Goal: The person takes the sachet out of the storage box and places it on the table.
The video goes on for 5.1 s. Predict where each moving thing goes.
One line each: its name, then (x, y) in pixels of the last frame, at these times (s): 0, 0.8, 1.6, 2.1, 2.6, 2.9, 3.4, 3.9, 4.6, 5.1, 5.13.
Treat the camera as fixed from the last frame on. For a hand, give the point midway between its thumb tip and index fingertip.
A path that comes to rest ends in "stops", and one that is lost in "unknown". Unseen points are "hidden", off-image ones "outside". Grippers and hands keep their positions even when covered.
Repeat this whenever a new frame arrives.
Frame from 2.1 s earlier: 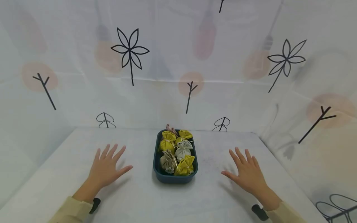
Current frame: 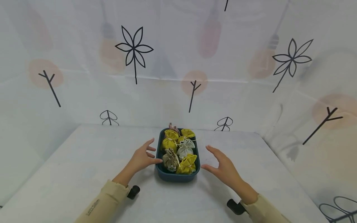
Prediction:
yellow sachet: (187, 165) (187, 165) (186, 167) (186, 166) (187, 163) (188, 161) (194, 155) (202, 150) (209, 142) stops
right hand: (209, 157) (195, 158) (191, 160) (192, 157) (194, 151) (197, 148) (204, 142) (213, 136) (220, 129) stops

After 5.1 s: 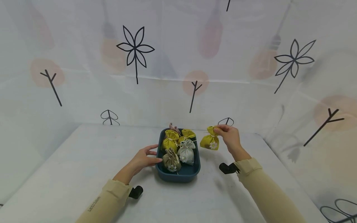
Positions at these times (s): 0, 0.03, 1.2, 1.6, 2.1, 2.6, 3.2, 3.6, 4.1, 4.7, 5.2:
yellow sachet: (210, 141) (210, 141) (209, 144) (206, 147) stops
right hand: (220, 128) (220, 128) (220, 132) (222, 132) (221, 134) (213, 135) (202, 137) (197, 140) (193, 143) (192, 143) (198, 134)

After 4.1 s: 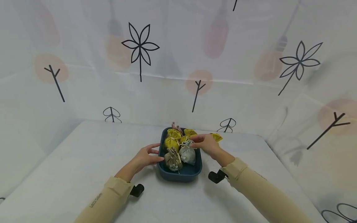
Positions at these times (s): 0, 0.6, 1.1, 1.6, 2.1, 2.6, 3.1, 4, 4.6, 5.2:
light gray sachet: (188, 152) (188, 153) (192, 147) (202, 146) (212, 149) (223, 153) (230, 153) (229, 151) (226, 160) (226, 160)
right hand: (195, 143) (194, 142) (201, 133) (212, 132) (224, 136) (235, 140) (241, 140) (240, 138) (243, 138) (242, 141)

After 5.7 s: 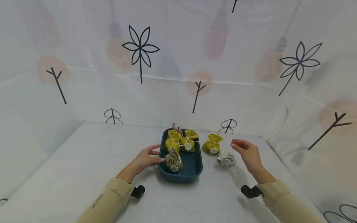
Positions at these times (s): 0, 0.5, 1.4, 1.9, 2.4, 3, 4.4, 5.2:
right hand: (238, 143) (231, 142) (215, 137) (210, 133) (204, 130) (200, 129) (198, 133) (204, 128)

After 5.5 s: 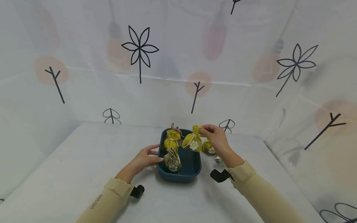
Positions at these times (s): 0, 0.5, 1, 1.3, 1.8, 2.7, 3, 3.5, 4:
yellow sachet: (192, 141) (205, 145) (208, 148) (211, 147) (209, 151) (212, 151) stops
right hand: (205, 129) (217, 133) (223, 136) (226, 135) (220, 143) (223, 142) (221, 140) (216, 139) (207, 138)

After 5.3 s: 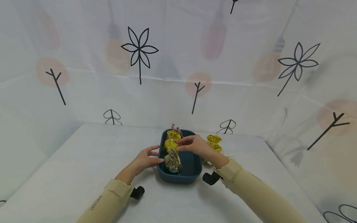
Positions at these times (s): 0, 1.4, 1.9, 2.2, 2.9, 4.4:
brown sachet: (172, 162) (173, 162) (174, 160) (176, 157) (187, 153) (215, 162)
right hand: (182, 147) (181, 153) (185, 150) (188, 148) (201, 141) (232, 153)

